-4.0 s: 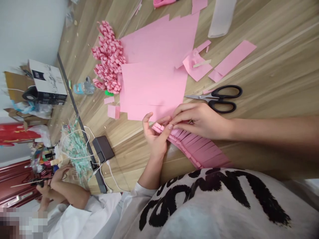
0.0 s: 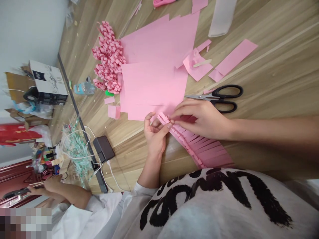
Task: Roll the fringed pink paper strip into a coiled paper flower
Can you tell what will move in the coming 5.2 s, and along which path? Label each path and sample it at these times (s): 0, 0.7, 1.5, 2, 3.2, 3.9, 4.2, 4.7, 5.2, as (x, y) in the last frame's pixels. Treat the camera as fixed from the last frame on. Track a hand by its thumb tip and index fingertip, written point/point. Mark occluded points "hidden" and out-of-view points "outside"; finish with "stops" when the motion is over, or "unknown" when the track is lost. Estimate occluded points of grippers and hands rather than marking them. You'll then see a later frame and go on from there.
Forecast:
fringed pink paper strip: (194, 141) (190, 141) (192, 142) (190, 141) (189, 143) stops

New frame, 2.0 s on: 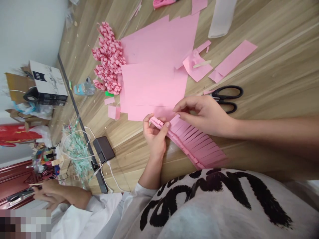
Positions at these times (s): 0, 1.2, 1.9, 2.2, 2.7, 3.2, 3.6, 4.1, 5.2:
right hand: (179, 114)/(175, 116) (173, 123)/(169, 124) (176, 119)/(172, 121) (175, 121)/(172, 121) (175, 120)/(173, 122) (175, 119)/(172, 123) (175, 121)/(170, 116) (175, 117)/(173, 122) (174, 119)/(174, 124)

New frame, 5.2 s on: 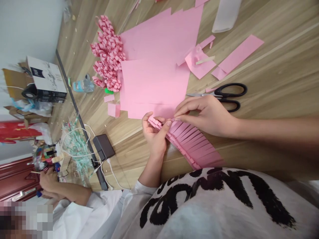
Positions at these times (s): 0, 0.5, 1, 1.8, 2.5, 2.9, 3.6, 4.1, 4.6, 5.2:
fringed pink paper strip: (189, 141) (188, 141) (188, 142) (188, 143) (188, 143) (188, 143) (192, 142) (192, 146) (194, 153) (191, 143)
left hand: (172, 122)/(152, 114) (172, 122)/(152, 114) (172, 122)/(151, 114) (171, 122)/(149, 114) (172, 123)/(150, 114) (171, 123)/(150, 114) (172, 124)/(153, 114) (175, 132)/(149, 119) (186, 136)/(163, 113) (175, 122)/(154, 108)
right hand: (174, 117)/(175, 122) (175, 118)/(175, 123) (176, 119)/(178, 126) (175, 122)/(174, 123) (176, 118)/(173, 123) (177, 117)/(173, 122) (175, 121)/(178, 124) (175, 126)/(186, 124) (177, 134)/(193, 127) (175, 125)/(183, 123)

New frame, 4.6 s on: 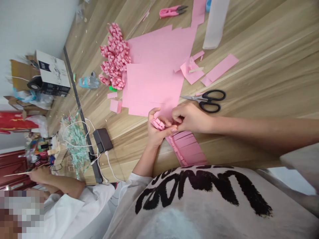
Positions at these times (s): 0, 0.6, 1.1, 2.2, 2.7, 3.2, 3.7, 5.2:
fringed pink paper strip: (183, 144) (182, 136) (182, 138) (182, 138) (183, 136) (188, 140) (186, 140) (187, 134)
left hand: (178, 130)/(160, 110) (170, 118)/(153, 106) (167, 118)/(152, 106) (171, 120)/(155, 108) (169, 117)/(152, 107) (172, 121)/(155, 110) (172, 120)/(157, 110) (170, 118)/(150, 109)
right hand: (171, 129)/(184, 123) (170, 120)/(176, 119) (170, 120)/(165, 119) (170, 120)/(167, 121) (172, 116)/(168, 117) (170, 121)/(166, 120) (170, 120)/(167, 121) (173, 113)/(171, 114)

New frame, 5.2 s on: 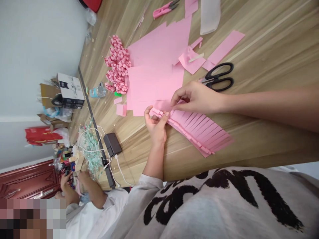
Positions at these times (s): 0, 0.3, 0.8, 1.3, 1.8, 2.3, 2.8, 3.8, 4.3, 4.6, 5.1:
fringed pink paper strip: (193, 129) (196, 124) (197, 125) (199, 126) (198, 125) (197, 125) (197, 125) (196, 129) stops
right hand: (174, 108)/(173, 109) (174, 106)/(172, 106) (173, 106)/(173, 106) (174, 106)/(173, 107) (172, 106)/(173, 107) (174, 105)/(173, 105) (173, 104)/(173, 105) (182, 106)/(169, 115) (181, 107)/(169, 116) (179, 105)/(169, 113) (179, 105)/(168, 111)

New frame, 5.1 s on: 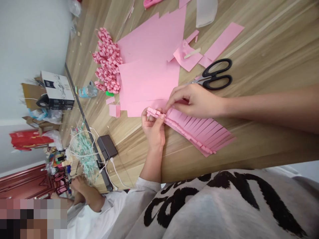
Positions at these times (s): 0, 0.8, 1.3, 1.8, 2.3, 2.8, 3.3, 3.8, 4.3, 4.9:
left hand: (167, 112)/(150, 108) (168, 113)/(149, 108) (165, 113)/(149, 110) (156, 111)/(148, 109) (156, 111)/(146, 110) (147, 111)/(147, 108) (153, 111)/(149, 111) (159, 112)/(149, 108) (173, 114)/(149, 107) (171, 115)/(149, 108)
right hand: (176, 105)/(165, 111) (171, 104)/(165, 105) (173, 101)/(165, 105) (174, 102)/(165, 105) (175, 102)/(165, 105) (175, 103)/(165, 106) (175, 103)/(166, 106) (175, 104)/(167, 108) (175, 107)/(174, 108) (169, 111)/(168, 114)

